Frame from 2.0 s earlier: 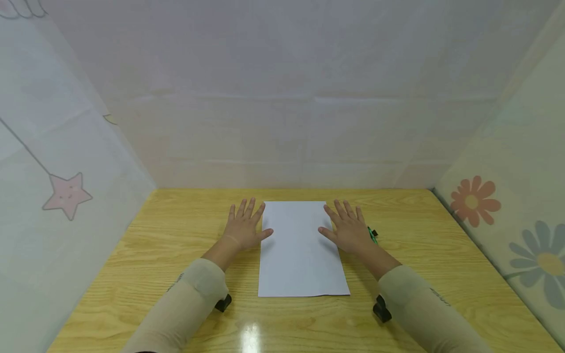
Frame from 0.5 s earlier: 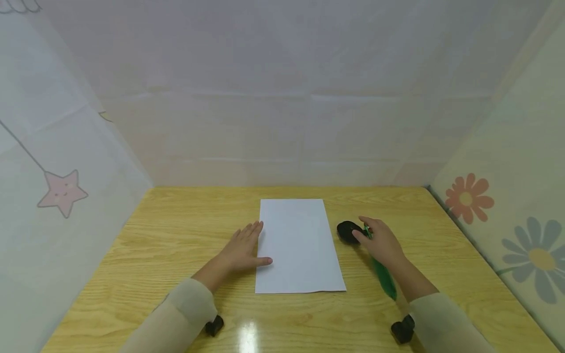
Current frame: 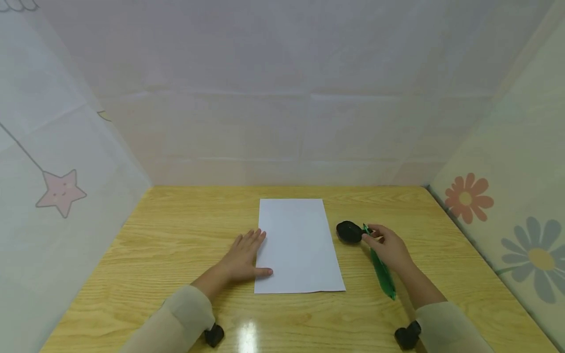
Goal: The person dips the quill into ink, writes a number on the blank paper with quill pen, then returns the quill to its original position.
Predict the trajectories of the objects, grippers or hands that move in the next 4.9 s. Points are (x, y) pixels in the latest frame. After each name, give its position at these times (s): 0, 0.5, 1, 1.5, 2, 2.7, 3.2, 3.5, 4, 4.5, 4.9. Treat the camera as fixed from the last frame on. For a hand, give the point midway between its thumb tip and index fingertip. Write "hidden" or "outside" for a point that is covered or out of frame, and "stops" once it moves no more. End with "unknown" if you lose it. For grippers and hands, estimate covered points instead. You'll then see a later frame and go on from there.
green feather quill pen: (379, 263) (379, 263) (380, 263) (380, 262) (380, 262) (374, 259) (365, 256) (362, 255) (362, 255) (360, 254) (374, 249)

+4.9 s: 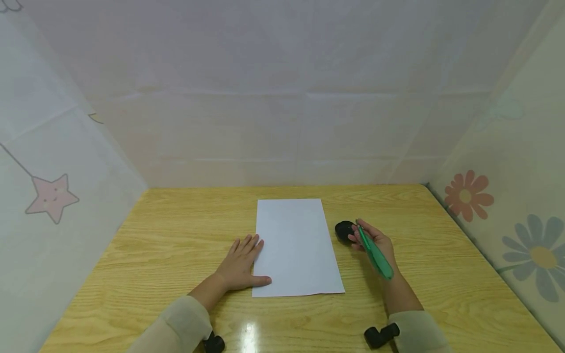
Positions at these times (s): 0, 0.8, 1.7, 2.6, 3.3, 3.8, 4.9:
green feather quill pen: (373, 250) (391, 225) (381, 211) (375, 207) (377, 210) (372, 210) (338, 198)
right hand: (363, 226) (365, 228) (362, 225) (361, 224) (361, 224) (355, 223) (324, 212)

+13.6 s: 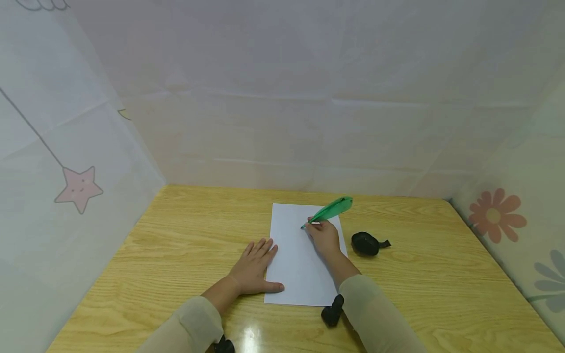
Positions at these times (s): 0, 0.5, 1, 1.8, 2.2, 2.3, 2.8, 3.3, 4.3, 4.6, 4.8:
green feather quill pen: (327, 212) (326, 213) (325, 213) (324, 215) (324, 216) (324, 217) (324, 218) (324, 220) (326, 225) stops
right hand: (312, 223) (311, 224) (311, 226) (310, 229) (310, 230) (309, 231) (309, 233) (309, 235) (311, 239) stops

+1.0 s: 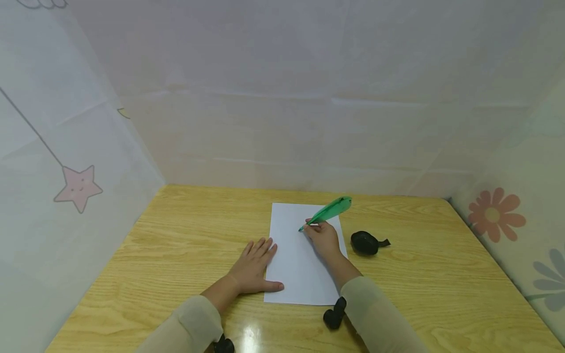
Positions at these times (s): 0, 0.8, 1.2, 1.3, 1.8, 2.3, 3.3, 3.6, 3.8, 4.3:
green feather quill pen: (325, 213) (324, 214) (324, 215) (323, 216) (323, 217) (324, 219) (326, 224) (327, 225) stops
right hand: (310, 225) (309, 228) (309, 229) (309, 230) (309, 232) (309, 234) (311, 239) (312, 241) stops

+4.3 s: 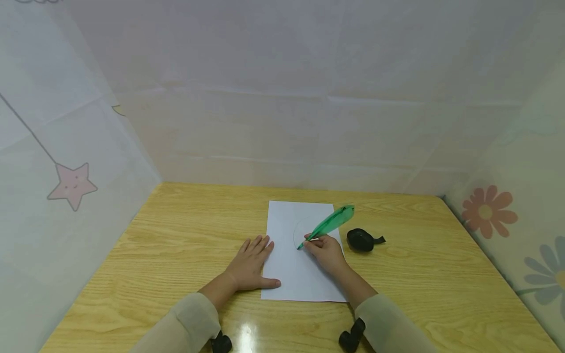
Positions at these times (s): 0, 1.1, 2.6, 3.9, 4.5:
green feather quill pen: (326, 226) (332, 231) (345, 233) (351, 226) (349, 224)
right hand: (310, 242) (316, 247) (327, 249) (334, 241) (333, 237)

